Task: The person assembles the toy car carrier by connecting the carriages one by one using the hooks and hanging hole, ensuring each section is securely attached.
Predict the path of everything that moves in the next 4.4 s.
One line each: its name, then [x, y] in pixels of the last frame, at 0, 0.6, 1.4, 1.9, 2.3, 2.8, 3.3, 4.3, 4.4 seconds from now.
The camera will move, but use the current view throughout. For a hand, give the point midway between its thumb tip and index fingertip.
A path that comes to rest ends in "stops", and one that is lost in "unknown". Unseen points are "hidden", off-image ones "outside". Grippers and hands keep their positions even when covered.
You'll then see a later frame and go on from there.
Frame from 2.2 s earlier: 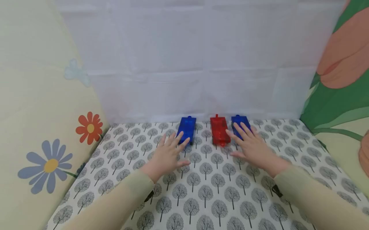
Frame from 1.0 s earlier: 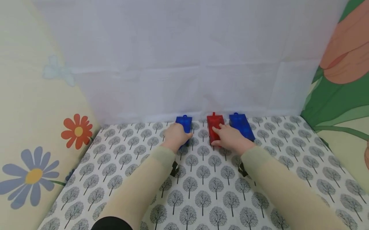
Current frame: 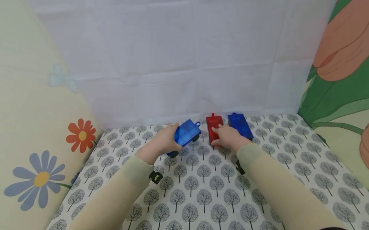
blue toy carriage: [182, 137] [177, 156] [172, 167] stops
red toy carriage: [216, 129] [216, 129] [216, 129] [216, 129] [216, 129] [216, 129] [216, 129] [209, 133] [209, 137]
left hand: [170, 134] [165, 154] [161, 166] [160, 166] [169, 165] stops

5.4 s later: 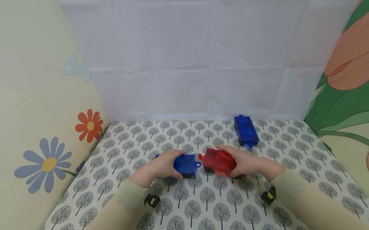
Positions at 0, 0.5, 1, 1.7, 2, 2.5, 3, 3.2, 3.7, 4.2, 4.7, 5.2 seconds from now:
blue toy carriage: [175, 165] [175, 165] [175, 163] [175, 165] [175, 165] [174, 164] [173, 164] [171, 164] stops
left hand: [173, 163] [173, 163] [173, 161] [173, 162] [173, 163] [173, 163] [171, 163] [169, 162] [204, 158] [217, 165] stops
right hand: [210, 160] [212, 162] [212, 163] [210, 165] [210, 165] [211, 164] [218, 164] [220, 164] [222, 164] [221, 164] [234, 125] [236, 127]

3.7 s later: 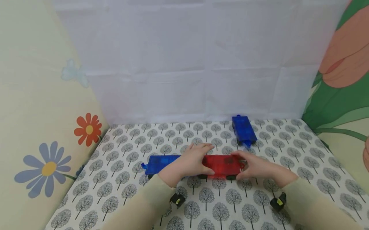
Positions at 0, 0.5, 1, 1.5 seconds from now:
left hand: [202, 158] [216, 165] stops
right hand: [220, 164] [220, 164] [231, 125] [234, 126]

